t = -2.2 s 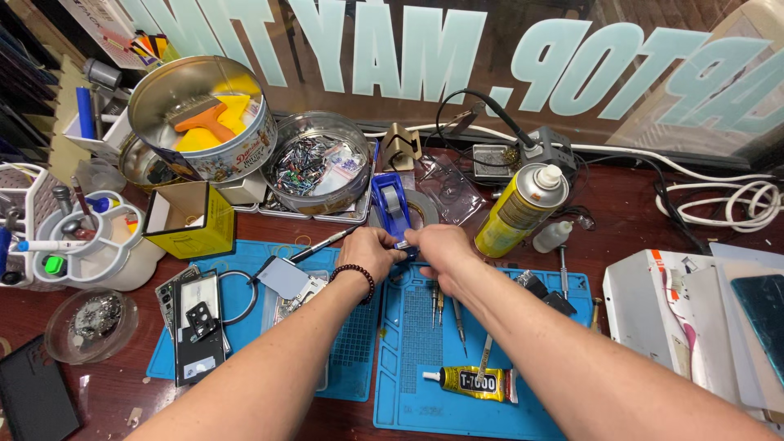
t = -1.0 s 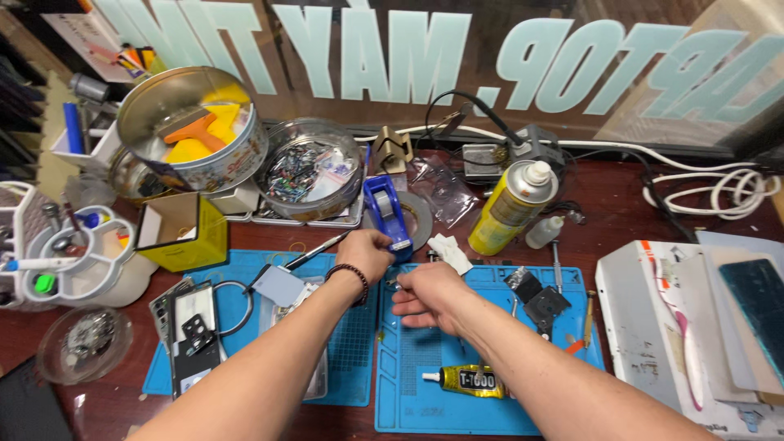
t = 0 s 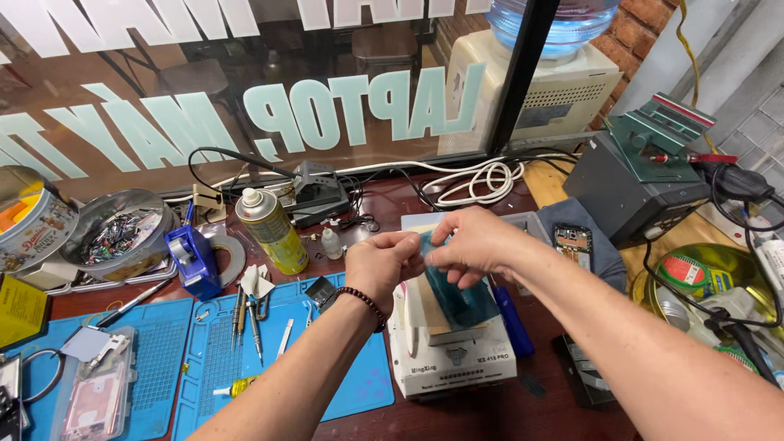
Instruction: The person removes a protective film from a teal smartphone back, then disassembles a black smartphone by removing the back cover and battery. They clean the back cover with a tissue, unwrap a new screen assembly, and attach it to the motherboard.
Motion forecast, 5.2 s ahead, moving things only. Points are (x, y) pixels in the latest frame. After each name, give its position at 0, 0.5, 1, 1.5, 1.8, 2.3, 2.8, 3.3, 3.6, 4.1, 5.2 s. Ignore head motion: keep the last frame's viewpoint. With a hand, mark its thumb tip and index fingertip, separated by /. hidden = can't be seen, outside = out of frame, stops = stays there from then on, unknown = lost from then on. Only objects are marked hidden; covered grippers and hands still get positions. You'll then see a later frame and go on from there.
strip of clear tape: (425, 249) (445, 231) (429, 234) (432, 232) (433, 233) (434, 235) (434, 235) (434, 235) (432, 236) (432, 234) (446, 292)
left hand: (414, 237)/(416, 240) (428, 234)/(428, 234) (415, 237)/(411, 235) (417, 243)/(415, 244) (418, 242)/(416, 245) (416, 244)/(416, 247) (414, 246)/(414, 246) (412, 245)/(414, 245) (411, 246)/(413, 245) (412, 242)/(411, 241) (427, 292)/(423, 293)
right hand: (426, 259)/(435, 252) (455, 239)/(456, 233) (448, 229)/(444, 220) (450, 231)/(445, 222) (450, 233)/(447, 222) (451, 235)/(447, 222) (451, 237)/(447, 222) (449, 236)/(446, 221) (449, 235)/(445, 222) (451, 233)/(446, 220) (468, 289)/(464, 278)

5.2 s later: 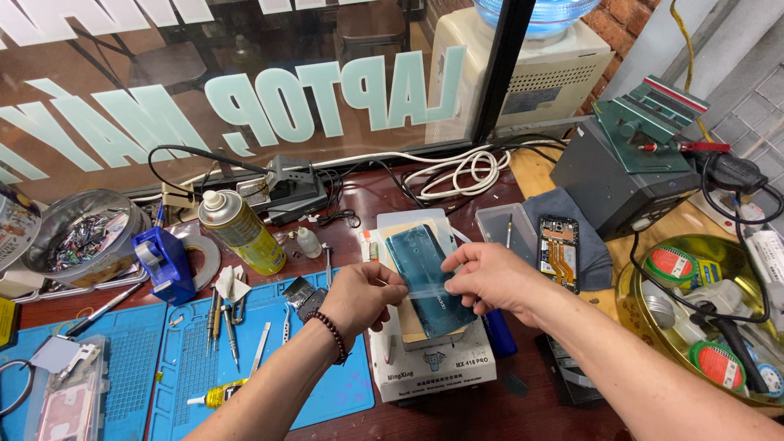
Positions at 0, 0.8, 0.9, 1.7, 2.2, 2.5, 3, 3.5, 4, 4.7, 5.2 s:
strip of clear tape: (425, 290) (437, 243) (438, 243) (441, 249) (432, 251) (439, 256) (438, 257) (436, 258) (439, 255) (436, 249) hidden
left hand: (405, 292)/(401, 292) (423, 236)/(420, 223) (423, 238)/(421, 223) (425, 244)/(429, 228) (417, 228)/(410, 219) (431, 254)/(413, 226) (426, 249)/(412, 226) (426, 251)/(412, 227) (435, 263)/(413, 225) (420, 244)/(414, 229) (404, 235)/(416, 224)
right hand: (449, 287)/(445, 274) (445, 268)/(453, 258) (444, 272)/(451, 260) (444, 278)/(456, 260) (445, 279)/(458, 276) (443, 276)/(451, 276) (447, 282)/(465, 283) (435, 279)/(459, 268) (435, 277)/(453, 276) (440, 265)/(454, 265) (426, 243)/(445, 240)

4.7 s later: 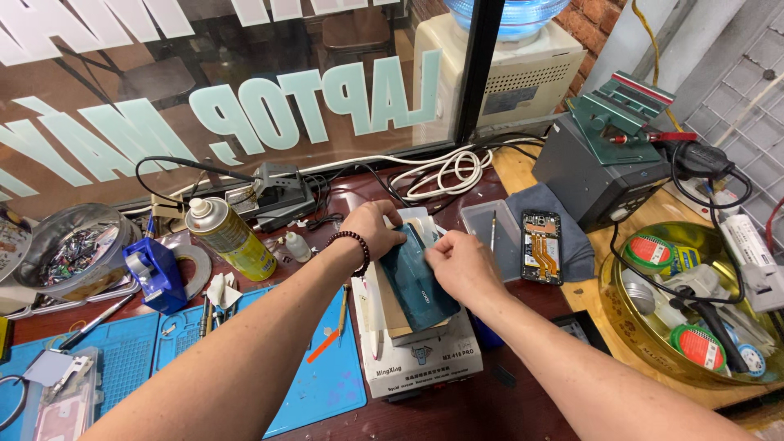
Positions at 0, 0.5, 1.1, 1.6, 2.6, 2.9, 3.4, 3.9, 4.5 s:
teal smartphone back cover: (418, 278) (418, 278) (418, 278) (450, 249) (295, 274) (305, 253) (344, 244) (369, 254) (362, 264)
left hand: (403, 241)/(396, 226) (387, 232)/(398, 222) (390, 231)/(391, 216) (405, 223)/(385, 214) (325, 248)/(326, 243) (330, 233)/(334, 229) (354, 229)/(356, 224) (372, 240)/(370, 236) (367, 250)/(369, 246)
right hand: (422, 259)/(435, 259) (407, 239)/(427, 236) (411, 256)/(432, 242) (448, 218)/(446, 221) (339, 238)/(334, 250) (339, 223)/(329, 234) (366, 228)/(366, 215) (387, 235)/(381, 227) (382, 242)/(379, 238)

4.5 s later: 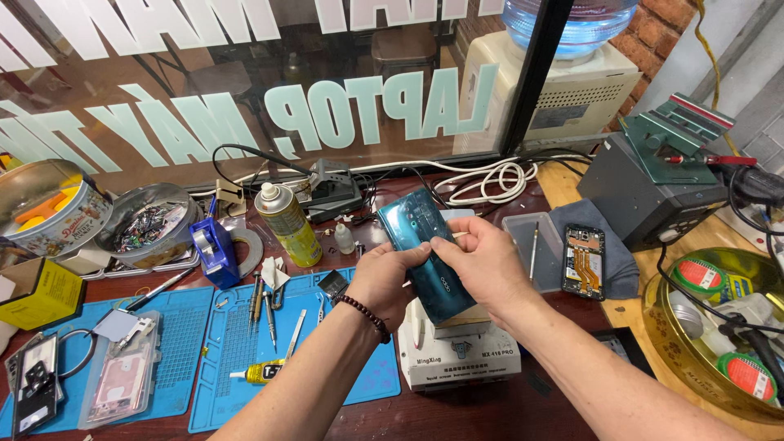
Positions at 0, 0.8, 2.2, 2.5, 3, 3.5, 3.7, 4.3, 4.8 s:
teal smartphone back cover: (428, 255) (425, 251) (442, 256) (451, 263) (460, 247) (465, 248) (464, 256) (462, 245) (489, 233)
left hand: (425, 246)/(426, 242) (414, 215)/(418, 216) (407, 208)/(411, 215) (415, 213)/(417, 222) (429, 223)/(430, 230) (438, 247)/(439, 252) (438, 251)/(439, 252) (433, 230)/(442, 234) (455, 203)/(442, 187)
right hand: (441, 239)/(437, 235) (436, 241)/(430, 241) (445, 222)/(432, 221) (449, 222)/(438, 224) (461, 208)/(453, 215) (465, 210)/(459, 217) (466, 217)/(458, 225) (473, 208)/(458, 218) (461, 217)/(446, 234)

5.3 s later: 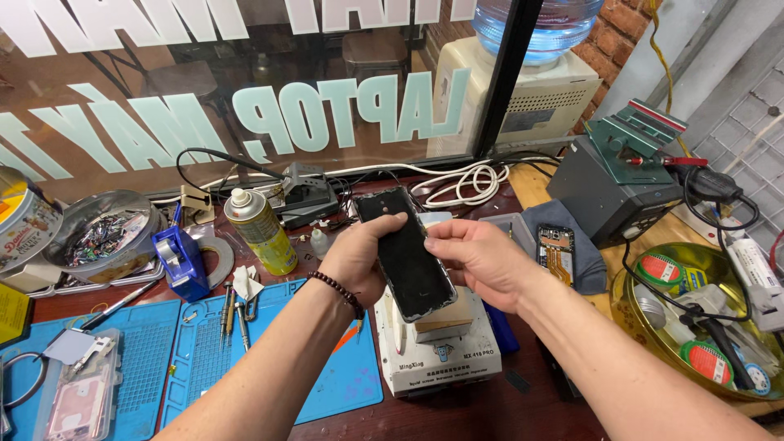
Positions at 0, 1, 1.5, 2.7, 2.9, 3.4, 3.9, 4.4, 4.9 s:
teal smartphone back cover: (405, 252) (406, 246) (369, 240) (248, 350) (292, 325) (331, 296) (327, 290) stops
left hand: (398, 216)/(400, 214) (402, 218)/(404, 216) (361, 211)/(361, 206) (219, 345)/(222, 341) (266, 318)/(270, 313) (299, 316)/(285, 317) (207, 302)/(206, 303) (7, 359)/(18, 355) outside
right hand: (430, 242)/(422, 241) (424, 225)/(430, 229) (449, 219)/(452, 224) (350, 235)/(351, 232) (311, 299)/(322, 288) (345, 305)/(347, 295) (222, 303)/(226, 313) (49, 344)/(63, 351) outside/(20, 374)

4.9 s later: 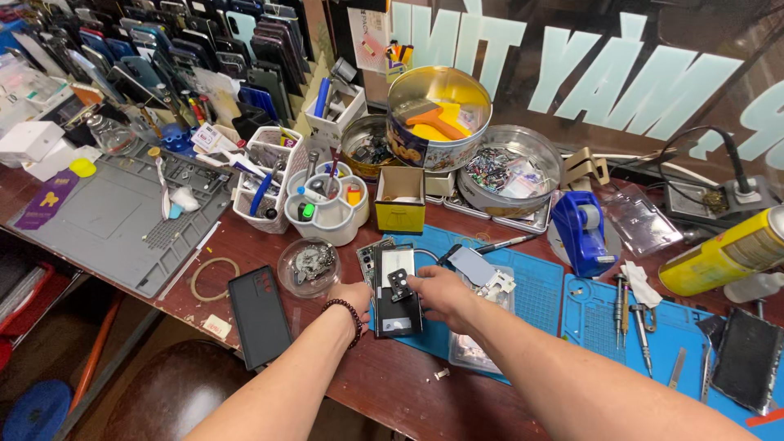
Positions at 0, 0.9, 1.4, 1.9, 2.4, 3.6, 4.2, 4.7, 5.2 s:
stack of black disassembled phone parts: (393, 288) (400, 291) (578, 324) outside outside outside outside outside outside
left hand: (372, 289)/(371, 294) (392, 306)/(396, 297) (563, 337)/(563, 324) outside outside outside outside outside outside
right hand: (408, 280)/(413, 276) (410, 287)/(416, 289) (598, 325)/(590, 316) outside outside outside outside outside outside

